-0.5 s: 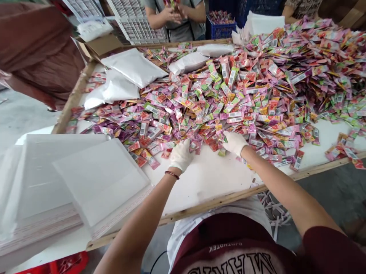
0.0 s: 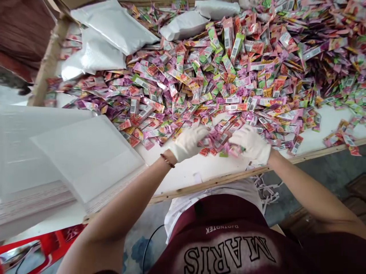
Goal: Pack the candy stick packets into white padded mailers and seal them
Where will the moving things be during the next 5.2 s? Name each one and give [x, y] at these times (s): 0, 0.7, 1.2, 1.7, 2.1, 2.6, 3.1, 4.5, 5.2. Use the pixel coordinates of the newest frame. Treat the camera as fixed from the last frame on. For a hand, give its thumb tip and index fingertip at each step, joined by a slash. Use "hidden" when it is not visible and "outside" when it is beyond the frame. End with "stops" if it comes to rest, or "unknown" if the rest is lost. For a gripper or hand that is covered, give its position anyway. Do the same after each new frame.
white padded mailer: [89, 162] [89, 162] [89, 162] [89, 162] [89, 162] [89, 162] [89, 162] [82, 159] [163, 155]
bunch of candy stick packets: [222, 142] [217, 152] [220, 152] [207, 151] [211, 158] [213, 154] [198, 152] [188, 151] [194, 159]
left hand: [203, 144]/[207, 139] [203, 146]/[196, 137] [180, 162]/[182, 154] [170, 163]/[166, 159] [187, 158]/[181, 155] [185, 153]/[179, 148] [192, 157]/[187, 149] [120, 182]/[122, 166] [185, 164]/[185, 163]
right hand: [238, 146]/[232, 145] [228, 156]/[219, 148] [223, 155]/[220, 150] [215, 153]/[213, 145] [225, 162]/[214, 155] [218, 156]/[214, 149] [211, 159]/[206, 154] [185, 151]/[181, 154] unknown

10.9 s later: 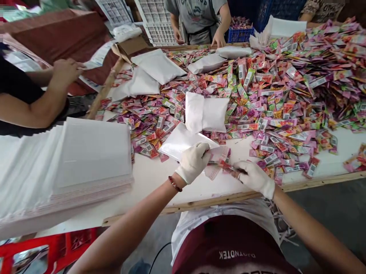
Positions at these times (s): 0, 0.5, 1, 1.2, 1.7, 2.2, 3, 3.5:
white padded mailer: [188, 146] [192, 148] [206, 159] [208, 161] [204, 162] [197, 157] [191, 152] [189, 157]
left hand: [208, 153]/[208, 154] [216, 163]/[217, 163] [219, 159]/[221, 149] [224, 168]/[226, 156] [216, 172]/[220, 158] [209, 179]/[215, 169] [188, 180]/[186, 185] [190, 176]/[183, 179]

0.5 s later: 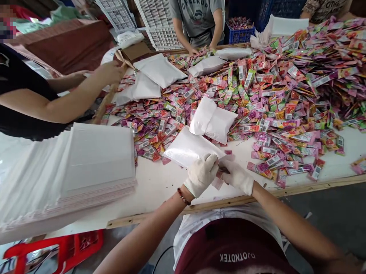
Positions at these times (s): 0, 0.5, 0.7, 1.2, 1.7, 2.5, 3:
white padded mailer: [193, 151] [207, 161] [209, 163] [205, 165] [198, 160] [192, 155] [191, 159]
left hand: [217, 166]/[218, 166] [220, 162]/[222, 152] [226, 171]/[227, 158] [218, 174]/[222, 161] [210, 181]/[217, 171] [190, 183]/[187, 188] [191, 179]/[184, 182]

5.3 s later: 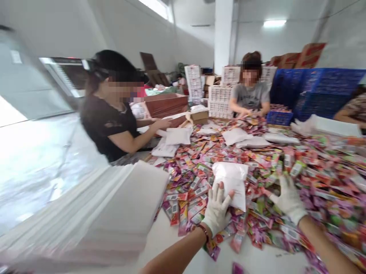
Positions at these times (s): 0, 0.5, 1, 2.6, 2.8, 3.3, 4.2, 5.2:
bunch of pink candy stick packets: hidden hidden hidden hidden hidden [211, 244] [238, 258] [218, 235]
bunch of mixed candy stick packets: hidden hidden hidden hidden hidden hidden [267, 237] [287, 249]
left hand: [227, 212]/[232, 191] [232, 215]/[234, 191] [232, 210]/[234, 189] [256, 271]/[252, 241] [255, 272]/[250, 240] [215, 248]/[216, 241] outside/[233, 263] [224, 242]/[223, 234]
right hand: [266, 190]/[274, 176] [271, 180]/[274, 169] unknown

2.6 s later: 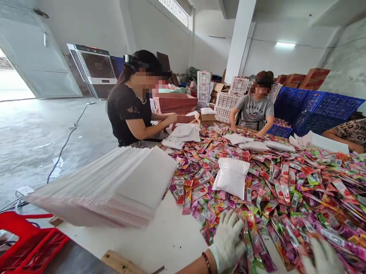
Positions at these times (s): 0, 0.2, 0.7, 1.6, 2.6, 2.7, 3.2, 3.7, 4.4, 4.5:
bunch of pink candy stick packets: hidden hidden [213, 221] [234, 236] [220, 213] [219, 209] [196, 244] [206, 230] [202, 215] [205, 212]
bunch of mixed candy stick packets: hidden hidden hidden [260, 225] [276, 236] [261, 232] [263, 247] [255, 220] [244, 230] [245, 230]
left hand: [248, 250]/[247, 227] [247, 252]/[245, 227] [216, 224]/[217, 221] [236, 249]/[230, 239] [225, 219]/[224, 214] [219, 222]/[219, 211] [194, 245]/[192, 246] [199, 233]/[204, 232] [200, 219]/[201, 213] [204, 216]/[207, 208]
right hand: [289, 254]/[291, 229] [258, 251]/[256, 229] [304, 266]/[299, 253] [257, 226]/[264, 225] [269, 235]/[265, 232] [261, 237]/[255, 225] [270, 253]/[262, 242] [255, 228]/[257, 222] [246, 241]/[244, 229] [247, 239]/[242, 225]

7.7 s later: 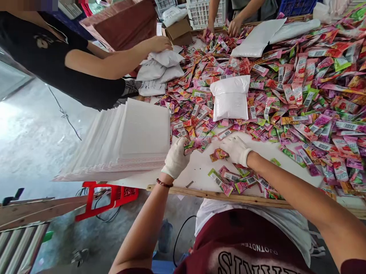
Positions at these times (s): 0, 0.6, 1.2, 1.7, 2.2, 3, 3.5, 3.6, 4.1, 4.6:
bunch of pink candy stick packets: [193, 144] [205, 142] [169, 143] [184, 140] [184, 146] [216, 139] [226, 131] [237, 131] [245, 132] [234, 156]
bunch of mixed candy stick packets: [220, 154] [225, 142] [203, 143] [210, 140] [217, 140] [247, 140] [254, 144] [251, 144] [255, 139] [240, 164]
left hand: [190, 149]/[191, 142] [203, 151]/[205, 144] [177, 140]/[173, 144] [184, 136]/[180, 137] [190, 145]/[189, 143] [223, 144]/[222, 142] [237, 134]/[230, 138] [241, 133]/[236, 135] [252, 120]/[255, 128] [170, 151]/[173, 145]
right hand: [228, 155]/[224, 151] [233, 146]/[229, 139] [210, 145]/[201, 137] [203, 134]/[206, 137] [209, 139]/[213, 139] [244, 138]/[241, 139] [248, 143]/[244, 145] [247, 144]/[243, 146] [242, 147]/[242, 140] [236, 161]/[232, 163]

